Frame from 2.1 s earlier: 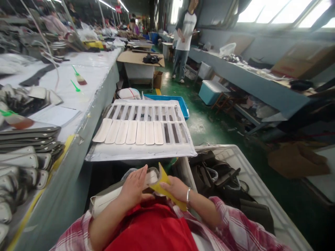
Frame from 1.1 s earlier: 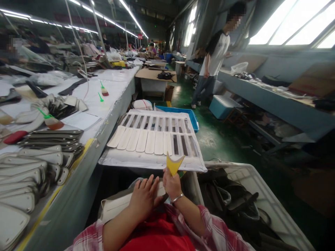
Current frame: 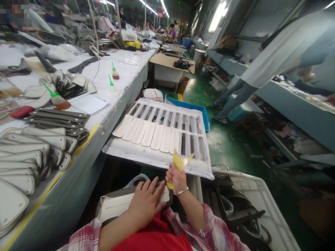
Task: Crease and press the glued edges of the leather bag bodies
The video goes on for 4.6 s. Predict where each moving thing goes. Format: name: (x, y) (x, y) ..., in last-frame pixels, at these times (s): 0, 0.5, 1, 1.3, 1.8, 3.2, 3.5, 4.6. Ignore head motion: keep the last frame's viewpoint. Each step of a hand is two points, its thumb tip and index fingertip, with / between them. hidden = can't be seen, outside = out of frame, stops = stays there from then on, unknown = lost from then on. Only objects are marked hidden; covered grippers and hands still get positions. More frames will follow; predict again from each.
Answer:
yellow plastic scraper: (179, 164) (182, 179) (152, 188) (129, 181) (119, 182) (103, 177) (102, 179) (120, 182)
olive leather bag body: (127, 202) (132, 210) (133, 206) (129, 204) (128, 202) (131, 202) (132, 203) (128, 202)
left hand: (166, 201)/(165, 182) (152, 221)/(152, 197) (91, 207)/(102, 195) (95, 205)/(106, 191) (89, 196)/(108, 189) (91, 192)/(106, 196) (91, 196)/(106, 196) (102, 188)/(113, 195)
right hand: (171, 161)/(170, 166) (182, 173)/(177, 182) (149, 196)/(149, 191) (128, 184)/(128, 173) (112, 174)/(122, 178) (82, 200)/(95, 192) (81, 203)/(95, 194) (93, 190)/(108, 189)

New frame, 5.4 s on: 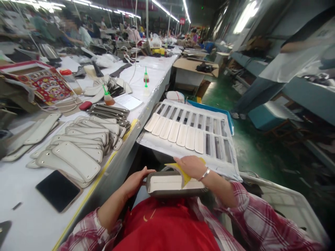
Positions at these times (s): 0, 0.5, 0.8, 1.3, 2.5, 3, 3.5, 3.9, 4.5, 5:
yellow plastic scraper: (184, 172) (192, 200) (190, 202) (178, 205) (143, 213) (145, 213) (150, 203) (153, 202) (163, 194) (167, 203)
olive leather bag body: (173, 184) (175, 188) (175, 188) (181, 191) (178, 192) (180, 188) (180, 179) (184, 180) (185, 178) (187, 185)
left hand: (147, 167)/(155, 171) (155, 176)/(158, 174) (154, 177)/(156, 176) (144, 175)/(155, 173) (137, 176)/(152, 173) (146, 173)/(155, 173) (149, 170)/(155, 171) (164, 175)/(162, 166) (168, 171)/(166, 164) (154, 161)/(155, 157)
right hand: (174, 160)/(182, 168) (188, 183)/(189, 193) (189, 196)/(187, 198) (180, 206)/(179, 207) (150, 202)/(147, 207) (151, 199)/(144, 205) (155, 194)/(146, 199) (151, 193)/(147, 199) (157, 195)/(154, 201) (171, 199)/(165, 209)

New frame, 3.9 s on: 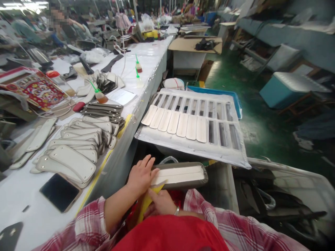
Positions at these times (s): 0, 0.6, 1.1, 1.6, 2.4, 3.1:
yellow plastic scraper: (149, 197) (159, 190) (160, 200) (202, 189) (229, 155) (225, 154)
olive leather bag body: (178, 174) (181, 172) (182, 180) (175, 183) (175, 179) (177, 178)
left hand: (158, 170)/(157, 160) (164, 165)/(162, 158) (146, 156)/(148, 152) (144, 182)/(145, 171) (146, 177)/(148, 168) (150, 176)/(149, 168)
right hand: (146, 188)/(144, 195) (152, 191)/(150, 197) (163, 195)/(159, 205) (207, 184)/(203, 177) (225, 148)/(218, 148) (217, 148)/(211, 150)

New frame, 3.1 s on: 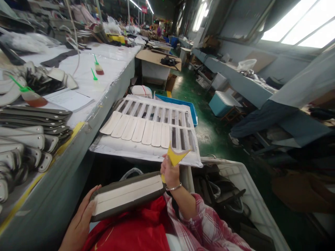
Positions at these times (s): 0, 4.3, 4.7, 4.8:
yellow plastic scraper: (174, 160) (181, 157) stops
olive leather bag body: (128, 195) (124, 185) stops
olive and cream studded base panel: hidden (83, 248) (116, 202) (119, 197)
right hand: (167, 155)/(164, 157) (135, 245)/(130, 240) (155, 193)/(158, 198) (158, 187)/(161, 193)

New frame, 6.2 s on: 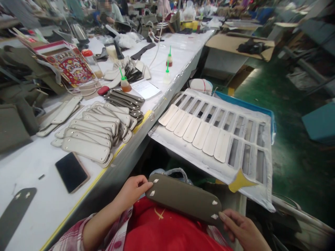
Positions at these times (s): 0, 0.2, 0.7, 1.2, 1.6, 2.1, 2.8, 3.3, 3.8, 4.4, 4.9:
right hand: (219, 213)/(223, 225) (218, 213)/(221, 224) (218, 211)/(222, 223) (223, 216)/(226, 224) (225, 218)/(227, 226) (228, 220)/(230, 227) (220, 211)/(230, 219) (178, 214)/(181, 180) (157, 207)/(161, 176) stops

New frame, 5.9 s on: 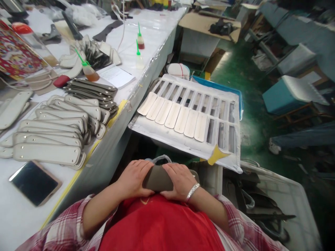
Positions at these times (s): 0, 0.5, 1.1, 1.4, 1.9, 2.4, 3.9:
olive and cream studded base panel: (159, 178) (167, 181) (161, 181) (163, 181) (166, 181) (165, 181) (161, 181)
left hand: (151, 191)/(154, 166) (151, 194)/(155, 168) (184, 196)/(188, 172) (188, 196)/(191, 173) (199, 192)/(198, 177) (201, 195)/(200, 175) (132, 175)/(132, 164)
right hand: (162, 194)/(162, 167) (180, 202)/(181, 169) (201, 195)/(199, 167) (201, 186)/(197, 176) (199, 186)/(196, 174) (198, 185)/(193, 174) (153, 200)/(153, 168)

